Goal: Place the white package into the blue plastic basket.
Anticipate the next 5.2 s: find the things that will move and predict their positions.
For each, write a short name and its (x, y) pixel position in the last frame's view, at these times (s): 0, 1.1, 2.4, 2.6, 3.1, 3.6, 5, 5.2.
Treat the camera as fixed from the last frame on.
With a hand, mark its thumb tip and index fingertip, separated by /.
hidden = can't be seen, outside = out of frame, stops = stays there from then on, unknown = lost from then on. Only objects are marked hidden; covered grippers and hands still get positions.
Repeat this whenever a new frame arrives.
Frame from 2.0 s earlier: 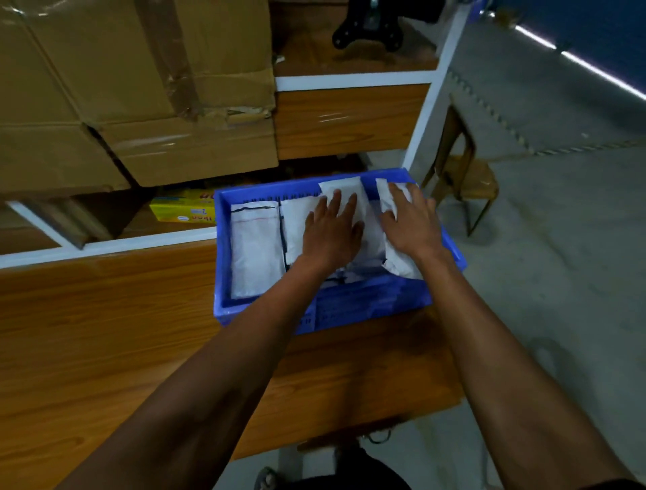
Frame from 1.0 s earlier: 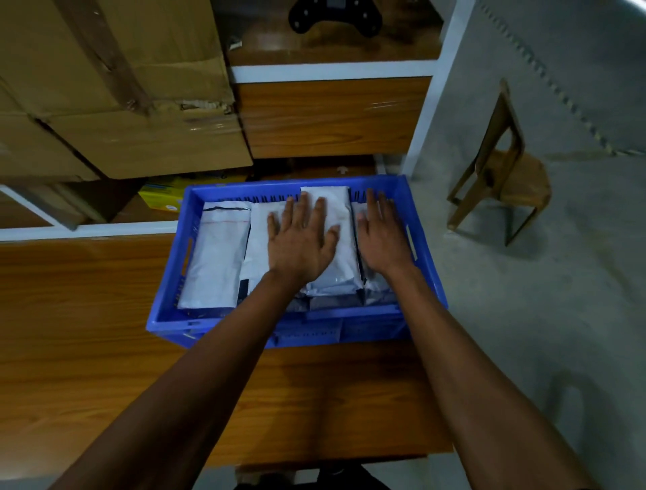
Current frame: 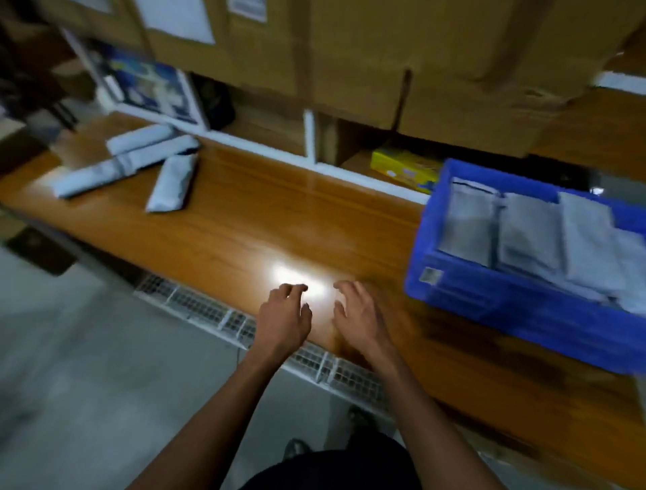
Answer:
white package with black stripe: (93, 177) (93, 177) (161, 247) (186, 270) (296, 280) (464, 233) (468, 224) (465, 224)
white package: (173, 182) (141, 155) (189, 212) (223, 247) (335, 283) (550, 253) (545, 229) (537, 232)
left hand: (306, 306)/(304, 290) (118, 177)/(104, 163) (180, 243)/(174, 225) (204, 270)/(201, 250) (314, 272)/(316, 254) (489, 225)/(488, 195) (496, 219)/(480, 197) (490, 218)/(474, 196)
right hand: (338, 302)/(334, 286) (142, 180)/(155, 161) (201, 233)/(200, 211) (233, 259)/(233, 237) (331, 274)/(343, 244) (534, 242)/(549, 210) (522, 210)/(537, 193) (514, 214)/(531, 199)

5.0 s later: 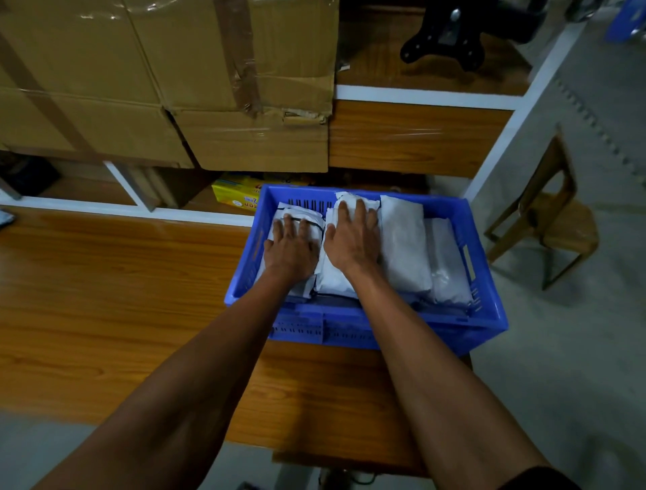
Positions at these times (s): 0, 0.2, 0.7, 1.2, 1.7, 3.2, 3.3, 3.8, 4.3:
white package: outside outside outside outside outside outside outside outside (10, 407)
white package: outside outside outside outside outside (9, 251) (12, 252) (34, 311) (100, 389)
left hand: (316, 240)/(301, 219) (311, 240)/(297, 219) (277, 248)/(273, 227) (118, 363)/(121, 345) outside outside outside outside (42, 389)/(46, 356)
right hand: (330, 228)/(345, 205) (328, 232)/(345, 212) (300, 240)/(307, 220) (154, 357)/(154, 344) (37, 353)/(36, 340) outside outside outside (61, 387)/(91, 354)

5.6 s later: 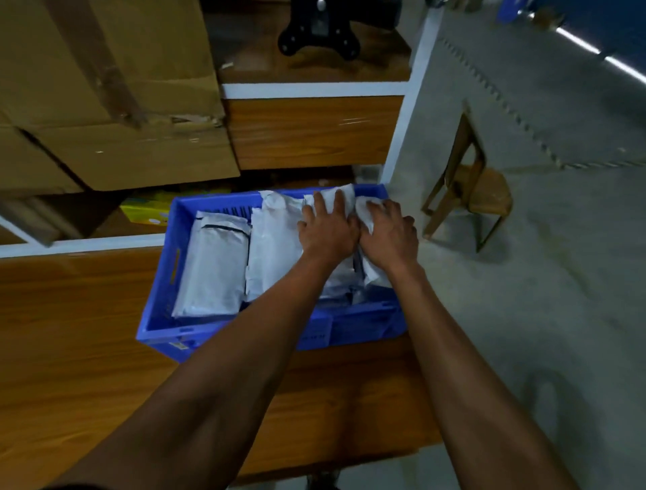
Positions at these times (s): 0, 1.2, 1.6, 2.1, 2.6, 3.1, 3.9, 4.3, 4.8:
blue plastic basket: (283, 273) (283, 273) (283, 273) (283, 273) (283, 273) (283, 273) (283, 273) (300, 295) (307, 293)
white package: (282, 242) (266, 245) (283, 261) stops
left hand: (354, 214)/(338, 192) (302, 220)/(290, 198) (285, 231)/(273, 209) (297, 232)/(274, 212) (294, 239)/(276, 216) (277, 238)/(258, 217) (222, 303)/(214, 294) (209, 346)/(201, 354) (183, 288)/(161, 270)
right hand: (358, 219)/(369, 201) (322, 229)/(322, 203) (321, 227)/(318, 204) (304, 237)/(309, 208) (304, 241)/(313, 212) (307, 240)/(321, 211) (306, 305)/(319, 307) (298, 339)/(311, 350) (377, 272)/(402, 260)

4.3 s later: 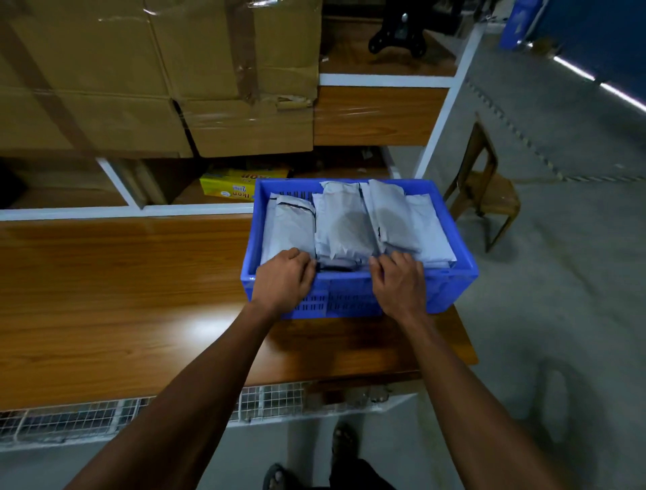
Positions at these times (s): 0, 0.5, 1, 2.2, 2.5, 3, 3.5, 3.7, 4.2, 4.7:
blue plastic basket: (357, 249) (358, 252) (351, 254) (350, 261) (351, 262) (361, 274) (426, 348) (489, 415) outside outside
left hand: (310, 261)/(303, 268) (280, 226)/(261, 213) (267, 223)/(256, 231) (265, 210)/(278, 230) (258, 205)/(276, 232) (267, 210)/(282, 236) (345, 237)/(351, 272) (415, 278)/(412, 316) (637, 426)/(612, 463) outside
right hand: (376, 259)/(383, 271) (427, 222)/(446, 214) (441, 209)/(456, 218) (432, 210)/(425, 238) (442, 205)/(424, 240) (466, 228)/(446, 254) (603, 361)/(555, 377) outside outside outside

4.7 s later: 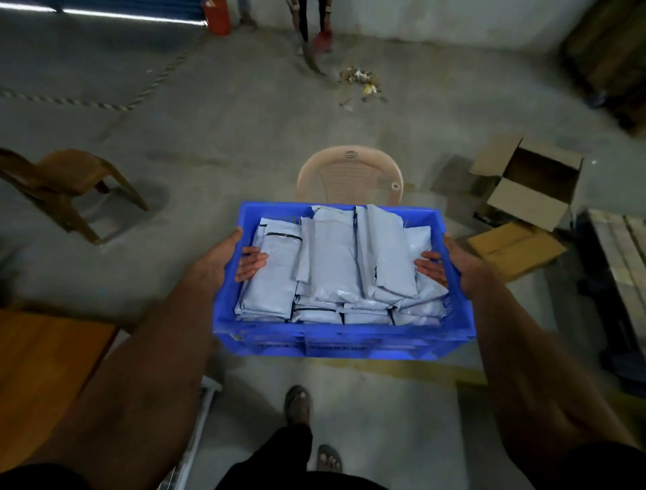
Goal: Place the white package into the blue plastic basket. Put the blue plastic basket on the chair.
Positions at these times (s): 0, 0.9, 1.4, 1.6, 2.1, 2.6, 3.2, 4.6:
blue plastic basket: (343, 281) (343, 255) (346, 262) (349, 258) (352, 259) (351, 257) (357, 253) hidden
left hand: (243, 228)/(259, 251) (286, 233)/(295, 249) (294, 242)/(302, 257) (298, 237)/(306, 252) (299, 237)/(307, 252) (300, 248)/(298, 255) (313, 311)/(311, 317) outside
right hand: (439, 235)/(421, 259) (406, 242)/(393, 257) (402, 248)/(390, 262) (406, 243)/(394, 257) (407, 242)/(395, 257) (401, 255)/(406, 260) (355, 307)/(355, 303) outside

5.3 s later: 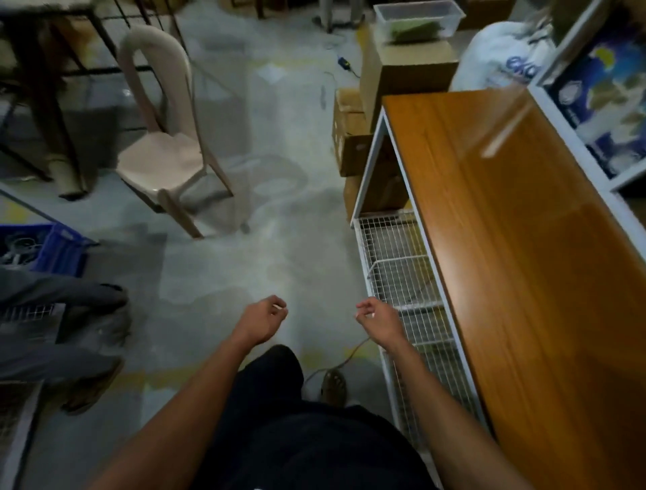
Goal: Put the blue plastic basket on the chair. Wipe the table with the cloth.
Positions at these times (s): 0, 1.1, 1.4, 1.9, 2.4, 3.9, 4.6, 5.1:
green cloth: (415, 30) (415, 30) (415, 30) (417, 35) (418, 24) (428, 140) (438, 139) (441, 128)
left hand: (284, 311)/(283, 310) (388, 15)/(391, 18) outside/(418, 2) (382, 34)/(405, 36) (403, 10)/(406, 13) (443, 118)/(458, 101) (432, 116)/(442, 105) (429, 120)/(431, 116)
right hand: (359, 317)/(359, 311) (415, 94)/(419, 89) (430, 93)/(443, 93) (438, 89)/(450, 92) (428, 93)/(441, 95) (465, 149)/(486, 152) (455, 132)/(460, 141) (453, 125)/(460, 131)

